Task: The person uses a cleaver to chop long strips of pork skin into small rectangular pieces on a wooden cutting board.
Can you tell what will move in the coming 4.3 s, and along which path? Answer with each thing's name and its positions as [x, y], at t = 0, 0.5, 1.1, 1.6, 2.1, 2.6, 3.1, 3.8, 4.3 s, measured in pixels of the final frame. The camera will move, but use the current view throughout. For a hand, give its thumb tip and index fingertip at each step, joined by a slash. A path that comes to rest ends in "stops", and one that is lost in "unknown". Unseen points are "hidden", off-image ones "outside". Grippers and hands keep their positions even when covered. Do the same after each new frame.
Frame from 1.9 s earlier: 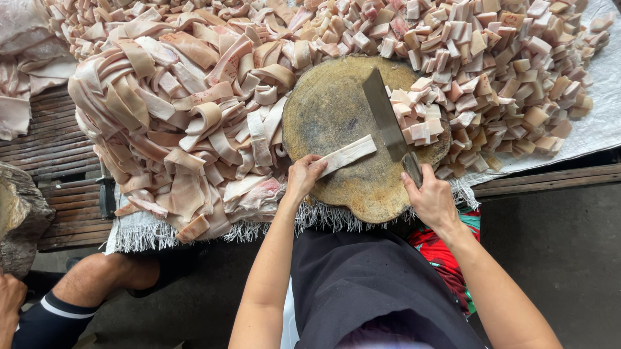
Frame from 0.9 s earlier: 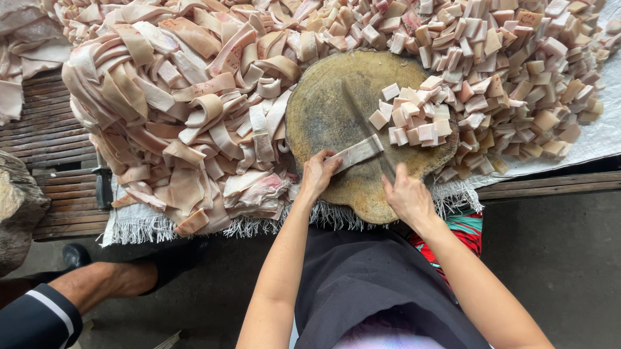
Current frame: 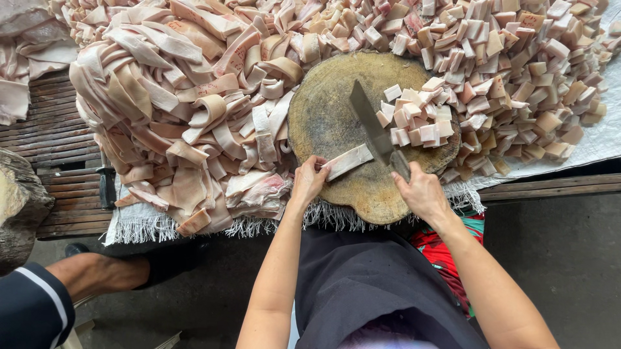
cleaver: [376, 130] [368, 136] [379, 97] [379, 123] [360, 140] [354, 153] [398, 139] [394, 136] [370, 136]
white pork skin strip: [347, 161] [354, 157] [359, 153] [357, 155] [354, 159] hidden hidden hidden hidden
pale pork skin strip: [264, 134] [264, 134] [264, 134] [264, 134] [264, 134] [262, 130] [263, 126] [357, 157] [348, 162]
left hand: [329, 165]/[323, 161] [339, 159]/[334, 156] [345, 156]/[343, 154] [347, 155]/[347, 154] [348, 155]/[346, 153] [273, 146]/[264, 142] [274, 133]/[263, 131] [329, 161]/[328, 159] [325, 164]/[326, 161]
right hand: [395, 174]/[406, 178] [383, 180]/[398, 176] [395, 171]/[403, 169] [395, 179]/[405, 179] [384, 184]/[392, 189] [381, 200]/[393, 202] [412, 183]/[425, 183] [407, 183]/[420, 182] [384, 177]/[399, 175]

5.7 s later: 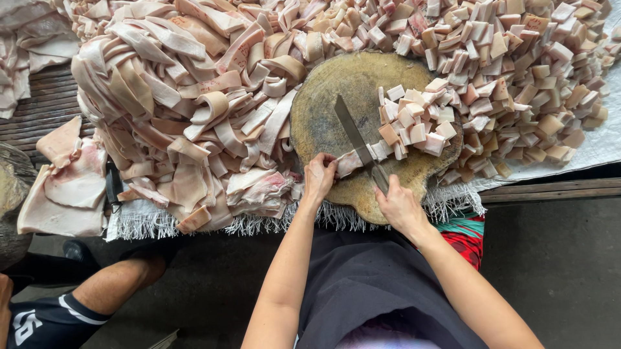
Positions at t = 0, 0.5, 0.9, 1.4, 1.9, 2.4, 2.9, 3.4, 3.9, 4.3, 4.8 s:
cleaver: [358, 142] [365, 107] [344, 147] [439, 122] [472, 119] [470, 70] [468, 65] [442, 95] [482, 53] [413, 124] [420, 128]
long pork skin strip with ragged end: [277, 121] [277, 121] [277, 121] [277, 121] [277, 121] [277, 121] [277, 121] [277, 121] [277, 121] [279, 116] [271, 107]
bunch of chopped pork skin pieces: [417, 117] [417, 117] [417, 117] [403, 122] [424, 102] [430, 17] outside hidden hidden hidden hidden
small white pork skin piece: hidden hidden hidden hidden hidden [370, 81] [370, 81] [384, 70] hidden hidden hidden
left hand: [334, 161]/[334, 159] [333, 158]/[335, 155] [334, 157]/[334, 156] [361, 154]/[356, 140] [436, 144]/[438, 100] [413, 39]/[452, 5] [401, 19]/outside [394, 75]/[389, 48] [384, 72]/[392, 56] [279, 128]/[263, 110] [258, 116]/[254, 115]
right hand: [375, 185]/[389, 182] [385, 174]/[397, 170] [367, 187]/[380, 183] [441, 185]/[453, 184] [456, 173]/[470, 177] [457, 122]/[464, 128] [466, 117]/[469, 121] [461, 141]/[465, 146] [478, 119]/[481, 120] [427, 176]/[434, 175] [427, 175]/[440, 172]

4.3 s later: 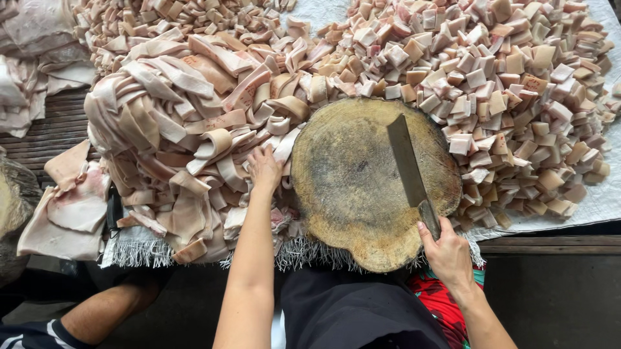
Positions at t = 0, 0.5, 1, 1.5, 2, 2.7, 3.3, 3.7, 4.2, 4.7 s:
cleaver: [410, 172] [417, 175] [422, 171] [418, 172] [376, 170] [400, 155] [399, 154] [401, 165] [385, 176] [426, 134]
long pork skin strip with ragged end: [282, 150] [276, 139] [337, 141] [357, 198] [355, 198] [368, 196] [372, 197] [366, 199] [368, 195] [375, 183]
left hand: [281, 162]/[267, 143] [262, 148]/[259, 146] [330, 192]/[339, 153] [337, 224]/[334, 195] [333, 204]/[323, 200] [352, 201]/[343, 198] [359, 198]/[352, 196] [355, 191]/[349, 195] [347, 204]/[342, 196] [354, 185]/[353, 184]
right hand: [421, 226]/[430, 223] [422, 223]/[436, 221] [426, 221]/[441, 216] [422, 223]/[435, 223] [391, 226]/[403, 226] [406, 225]/[415, 225] [407, 228]/[416, 228] [412, 225]/[419, 228] [399, 227]/[411, 230] [428, 212]/[437, 209]

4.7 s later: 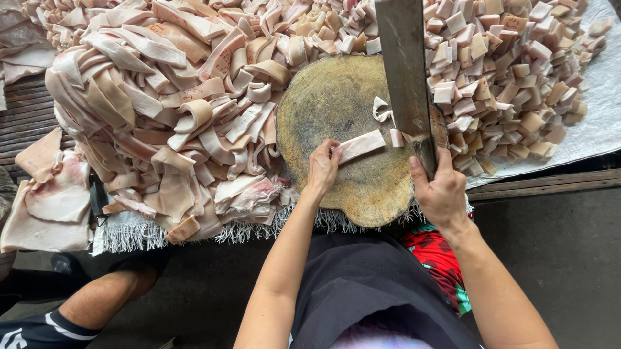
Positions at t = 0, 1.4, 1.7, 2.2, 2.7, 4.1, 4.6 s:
cleaver: [408, 82] [368, 113] [371, 133] [356, 134] [348, 151] [371, 109] [373, 106]
handful of pale pork skin strips: hidden hidden hidden [246, 118] [246, 118] [254, 101] [346, 125]
left hand: [339, 150]/[338, 148] [349, 151]/[349, 150] [348, 152]/[349, 149] [350, 153]/[348, 146] [291, 133]/[290, 126] [256, 118]/[236, 97] [355, 156]/[321, 117]
right hand: [415, 161]/[423, 159] [386, 176]/[393, 176] [389, 182]/[398, 185] [377, 183]/[388, 185] [376, 199]/[382, 193] [386, 153]/[401, 151] [385, 153]/[402, 151]

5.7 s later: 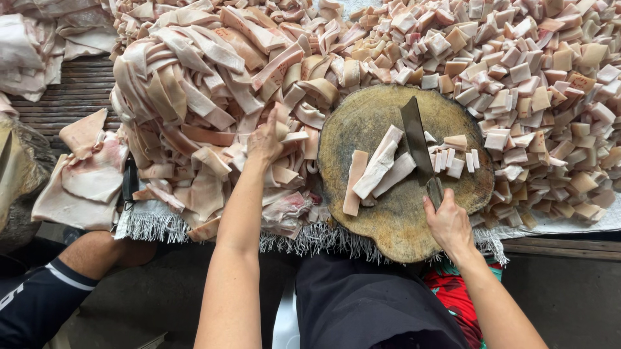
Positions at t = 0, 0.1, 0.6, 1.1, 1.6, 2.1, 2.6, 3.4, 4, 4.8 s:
cleaver: [419, 148] [419, 148] [420, 149] [419, 146] [420, 148] [419, 149] [420, 148] [421, 147] [395, 149] [476, 165]
reddish-brown pork skin strip: hidden [287, 118] [386, 154] [381, 177] stops
curved pale pork skin strip: hidden hidden hidden hidden [307, 118] [331, 81] [377, 118] stops
curved white pork skin strip: hidden hidden [263, 166] [263, 166] [263, 166] [263, 166] [263, 166] [254, 139] [336, 101] [332, 162]
left hand: [271, 142]/[272, 105] [290, 138]/[276, 105] [389, 143]/[350, 101] [325, 139]/[294, 129] [309, 135]/[291, 123] [326, 120]/[322, 95] [295, 132]/[272, 121] [267, 143]/[233, 132] [364, 143]/[348, 85] [387, 177]/[382, 141]
right hand: [426, 198]/[442, 199] [426, 198]/[443, 199] [426, 198]/[442, 200] [425, 197]/[442, 199] [426, 198]/[441, 201] [425, 200]/[441, 201] [426, 199]/[441, 201] [426, 198]/[443, 199] [392, 193]/[402, 197] [479, 218]/[490, 217]

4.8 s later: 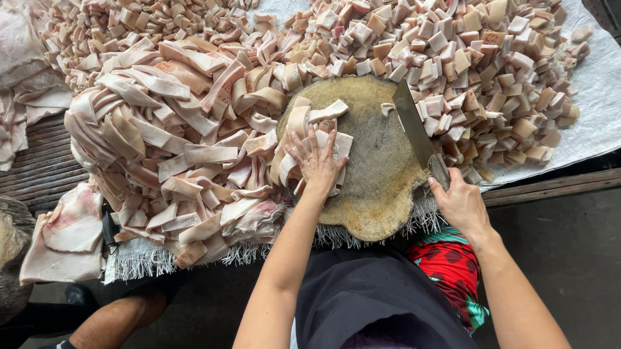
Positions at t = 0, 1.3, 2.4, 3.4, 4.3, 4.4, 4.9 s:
cleaver: [417, 131] [417, 141] [416, 98] [391, 138] [398, 132] [400, 131] [409, 150]
handful of pale pork skin strips: [340, 150] [389, 150] [379, 151] [376, 151] [375, 154] [376, 152] hidden
curved white pork skin strip: [291, 160] [302, 147] [302, 147] [302, 147] [302, 147] [302, 147] [307, 141]
left hand: [347, 162]/[334, 130] [368, 147]/[364, 141] [363, 154]/[359, 150] [367, 151]/[364, 147] [367, 153]/[366, 144] [337, 149]/[334, 138] [291, 151]/[290, 142]
right hand: [430, 179]/[442, 176] [425, 191]/[442, 185] [425, 170]/[437, 165] [407, 189]/[416, 189] [414, 185]/[420, 186] [422, 192]/[429, 187] [429, 199]/[442, 198]

